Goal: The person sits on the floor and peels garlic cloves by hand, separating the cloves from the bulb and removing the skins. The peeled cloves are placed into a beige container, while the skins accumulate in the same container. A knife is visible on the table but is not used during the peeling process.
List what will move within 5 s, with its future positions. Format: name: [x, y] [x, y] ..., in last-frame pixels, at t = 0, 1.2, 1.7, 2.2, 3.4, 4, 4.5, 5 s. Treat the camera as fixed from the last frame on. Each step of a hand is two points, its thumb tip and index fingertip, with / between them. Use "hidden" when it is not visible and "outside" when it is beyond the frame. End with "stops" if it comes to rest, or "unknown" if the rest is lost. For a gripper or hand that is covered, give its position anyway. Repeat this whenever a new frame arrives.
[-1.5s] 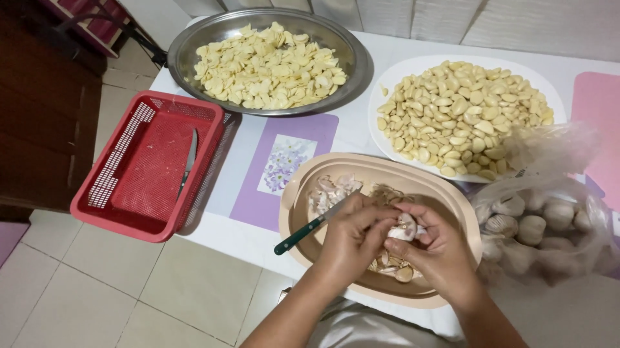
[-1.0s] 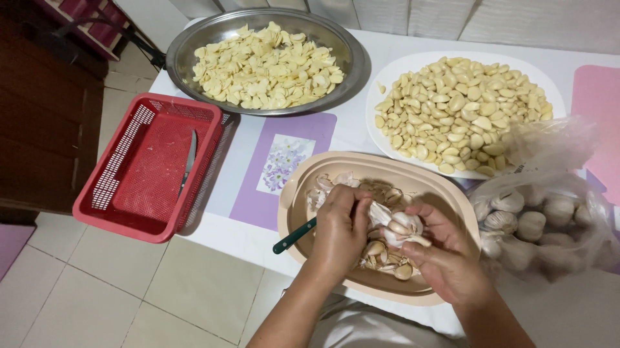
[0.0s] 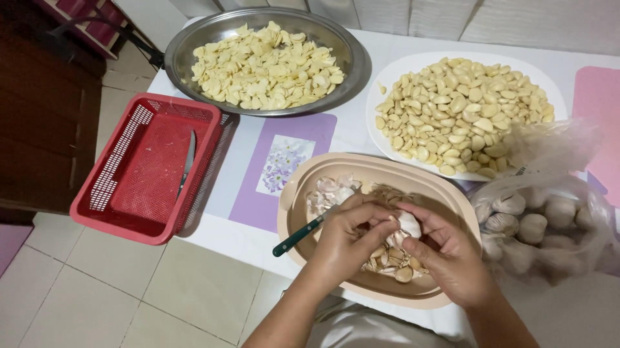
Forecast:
garlic bulb: [406, 228] [400, 233] [403, 223] [388, 215] [406, 216] [403, 217] [398, 210] [411, 217]
left hand: [396, 225]/[399, 217] [388, 217]/[397, 210] [323, 204]/[332, 174] [395, 230]/[396, 198] [400, 237]/[397, 196] [392, 234]/[397, 207] [399, 235]/[394, 207] [369, 229]/[385, 210]
right hand: [402, 243]/[399, 205] [413, 214]/[388, 197] [415, 227]/[395, 205] [403, 218]/[395, 210] [424, 213]/[410, 201] [398, 216]/[398, 208] [400, 216]/[394, 212] [422, 214]/[416, 197]

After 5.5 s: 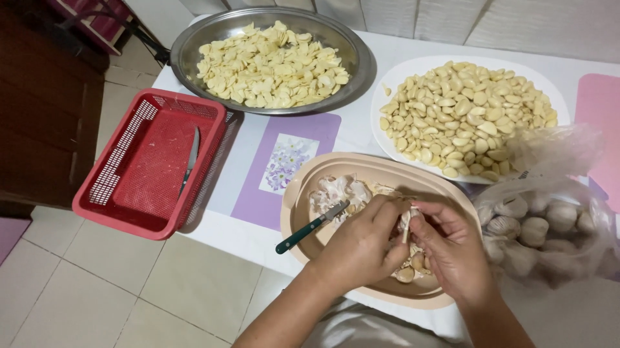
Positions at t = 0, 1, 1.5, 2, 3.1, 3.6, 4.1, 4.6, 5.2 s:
garlic bulb: [409, 220] [404, 211] [411, 221] [419, 220] [399, 221] [424, 201] [396, 203] [417, 196] [393, 221]
left hand: [400, 237]/[408, 202] [397, 221]/[400, 204] [403, 227]/[406, 214] [402, 211]/[407, 195] [397, 206]/[391, 213] [349, 182]/[359, 193] [398, 209]/[395, 196] [360, 194]/[365, 189] [382, 214]/[382, 220]
right hand: [415, 222]/[414, 206] [409, 212]/[403, 201] [411, 224]/[412, 212] [426, 220]/[419, 199] [409, 222]/[404, 204] [430, 205]/[420, 194] [403, 211]/[401, 192] [421, 198]/[416, 183] [393, 228]/[396, 218]

